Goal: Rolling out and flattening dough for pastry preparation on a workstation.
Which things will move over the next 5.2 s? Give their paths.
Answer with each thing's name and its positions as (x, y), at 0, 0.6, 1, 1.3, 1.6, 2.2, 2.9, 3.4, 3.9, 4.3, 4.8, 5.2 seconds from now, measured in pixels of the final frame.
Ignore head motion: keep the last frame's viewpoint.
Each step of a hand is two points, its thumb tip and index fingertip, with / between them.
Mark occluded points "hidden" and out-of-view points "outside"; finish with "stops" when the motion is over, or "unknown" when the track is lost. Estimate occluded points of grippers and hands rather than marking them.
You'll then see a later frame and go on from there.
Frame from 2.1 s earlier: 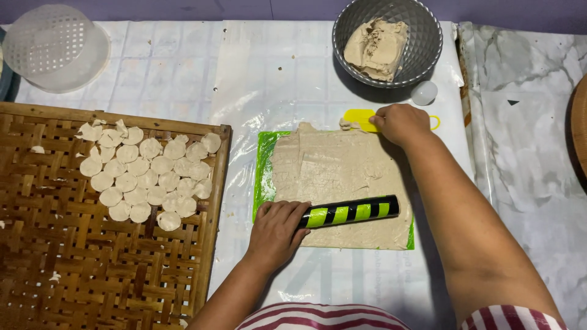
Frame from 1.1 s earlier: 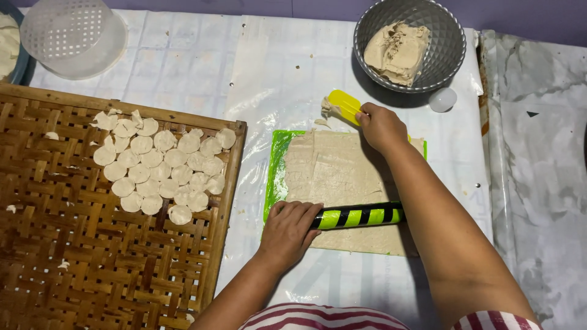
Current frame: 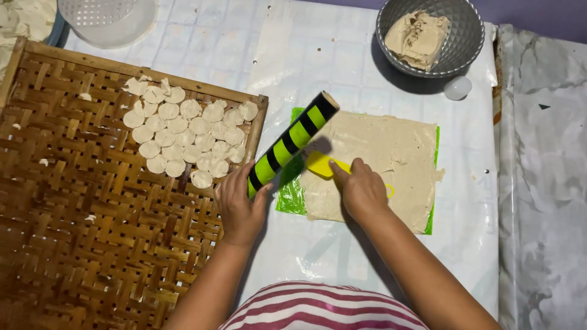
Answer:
green and black striped rolling pin: (286, 148) (328, 167) (323, 146) (325, 139) (324, 157) (325, 139) (324, 120) (336, 105) (338, 122) (341, 108) (327, 155) (327, 171)
yellow plastic spatula: (338, 170) (427, 189) stops
left hand: (269, 186)/(251, 164) (299, 177)/(303, 151) (308, 123)/(305, 103) (306, 108)/(298, 82) (302, 149)/(293, 122) (302, 127)/(292, 106) (308, 89)/(298, 69) (245, 145)/(249, 95) (306, 117)/(299, 92) (314, 83)/(306, 72) (311, 101)/(290, 79) (305, 141)/(298, 115)
right hand: (340, 178)/(330, 164) (343, 186)/(340, 153) (336, 132)/(349, 112) (338, 112)/(351, 89) (334, 159)/(350, 131) (343, 130)/(358, 109) (330, 127)/(352, 97) (353, 127)/(359, 104) (345, 129)/(362, 103) (346, 120)/(357, 88) (338, 166)/(346, 143) (340, 154)/(351, 133)

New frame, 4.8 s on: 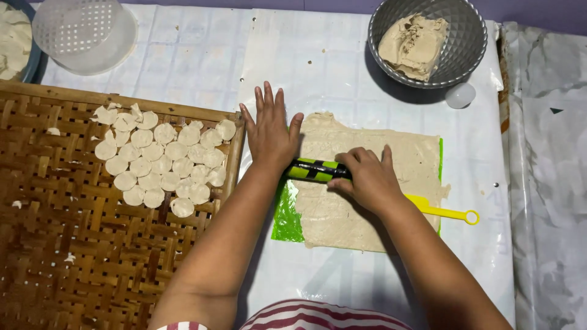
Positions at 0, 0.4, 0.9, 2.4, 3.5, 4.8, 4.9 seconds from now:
green and black striped rolling pin: (321, 171) (322, 200) (319, 256) (357, 266) stops
yellow plastic spatula: (429, 209) (429, 209) (429, 209) (360, 135) (401, 125) (305, 162) (311, 171)
left hand: (302, 113)/(279, 89) (298, 155)/(289, 128) (287, 234)/(283, 204) (274, 190)/(274, 189) (273, 191)/(275, 191) (269, 191)/(271, 177) (269, 190)/(271, 178)
right hand: (335, 180)/(342, 155) (336, 167)/(348, 142) (356, 235)/(357, 213) (375, 141)/(366, 133) (399, 117)/(413, 117) (322, 172)/(306, 148) (327, 176)/(304, 161)

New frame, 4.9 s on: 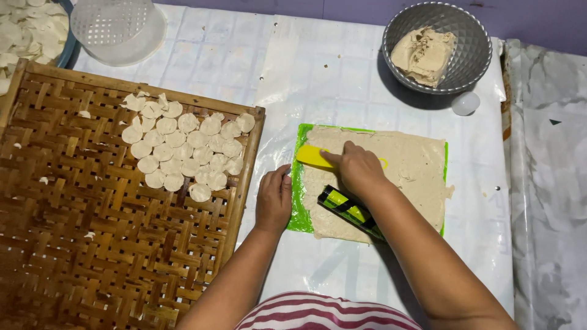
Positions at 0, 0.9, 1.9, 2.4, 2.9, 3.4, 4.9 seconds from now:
green and black striped rolling pin: (369, 222) (377, 207) (345, 162) (338, 187) (342, 141) (339, 122) (492, 186)
yellow plastic spatula: (328, 159) (413, 179) stops
left hand: (287, 177)/(289, 166) (274, 168)/(280, 159) (299, 133)/(291, 111) (282, 189)/(273, 162) (301, 157)/(294, 131) (304, 107)/(292, 93) (292, 186)/(274, 156)
right hand: (341, 168)/(320, 153) (362, 218)/(369, 184) (323, 156)/(337, 126) (338, 206)/(337, 175) (354, 157)/(342, 136) (338, 110)/(345, 104) (474, 211)/(506, 191)

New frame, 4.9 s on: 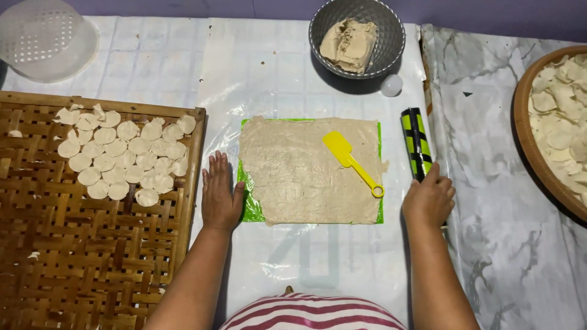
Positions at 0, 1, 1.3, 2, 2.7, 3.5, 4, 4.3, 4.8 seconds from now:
green and black striped rolling pin: (420, 158) (417, 175) stops
yellow plastic spatula: (352, 162) (350, 164) (377, 93) (366, 61) (353, 66) (361, 72) (280, 177) (271, 197) (267, 190)
left hand: (243, 180)/(222, 154) (235, 180)/(220, 155) (237, 148)/(229, 130) (340, 71)/(321, 54) (336, 70)/(317, 53) (286, 108)/(275, 87) (227, 190)/(221, 176) (228, 193)/(224, 175) (230, 193)/(221, 174)
right hand: (414, 184)/(437, 163) (368, 183)/(372, 178) (392, 115)/(392, 104) (372, 67)/(370, 62) (356, 67)/(347, 68) (369, 77)/(359, 71) (297, 189)/(286, 175) (283, 217)/(266, 195) (277, 208)/(261, 187)

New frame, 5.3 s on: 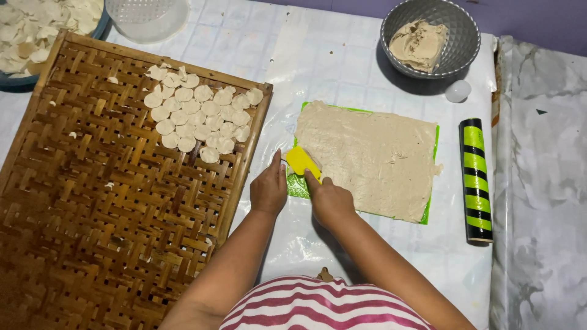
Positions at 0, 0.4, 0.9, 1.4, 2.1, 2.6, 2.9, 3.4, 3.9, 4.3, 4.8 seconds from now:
green and black striped rolling pin: (475, 180) (475, 180) (475, 180) (461, 152) (327, 168) (330, 151) (328, 159) (330, 168) (324, 184) (320, 201) (323, 182)
yellow plastic spatula: (311, 171) (322, 171) (434, 184) (434, 195) stops
left hand: (283, 167)/(279, 149) (285, 166)/(280, 148) (285, 166)/(280, 150) (274, 162)/(282, 155) (301, 146)/(298, 128) (308, 114)/(303, 93) (306, 128)/(301, 104) (309, 128)/(296, 105) (300, 156)/(293, 131) (297, 195)/(288, 166) (292, 188)/(295, 163)
right hand: (319, 193)/(308, 171) (331, 194)/(319, 172) (436, 202)/(441, 186) (459, 186)/(480, 160) (329, 175)/(338, 150) (341, 129)/(348, 112) (336, 144)/(347, 126) (350, 136)/(362, 119) (343, 167)/(350, 148) (335, 209)/(349, 181) (351, 202)/(351, 180)

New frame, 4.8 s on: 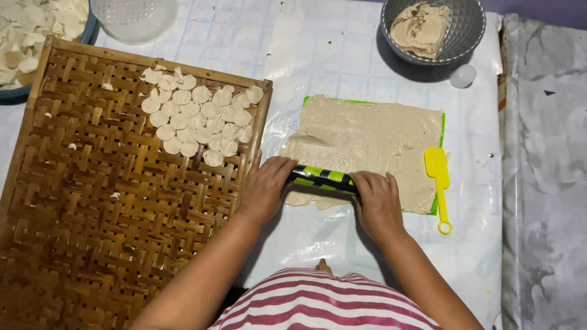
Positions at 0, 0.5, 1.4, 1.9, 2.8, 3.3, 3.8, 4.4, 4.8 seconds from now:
green and black striped rolling pin: (323, 178) (326, 153) (332, 148) (327, 127) (331, 110) (334, 81) (339, 132) (336, 109) (336, 97)
left hand: (292, 185)/(293, 160) (302, 133)/(298, 113) (300, 133)/(293, 116) (300, 96)/(293, 74) (303, 85)/(298, 70) (294, 47)/(291, 29) (309, 129)/(305, 109) (310, 80)/(302, 61) (290, 51)/(286, 33)
right hand: (352, 196)/(351, 174) (342, 147)/(356, 126) (335, 158)/(352, 133) (339, 104)/(347, 88) (336, 102)/(354, 84) (349, 97)/(352, 88) (348, 143)/(360, 117) (348, 83)/(360, 73) (355, 112)/(357, 94)

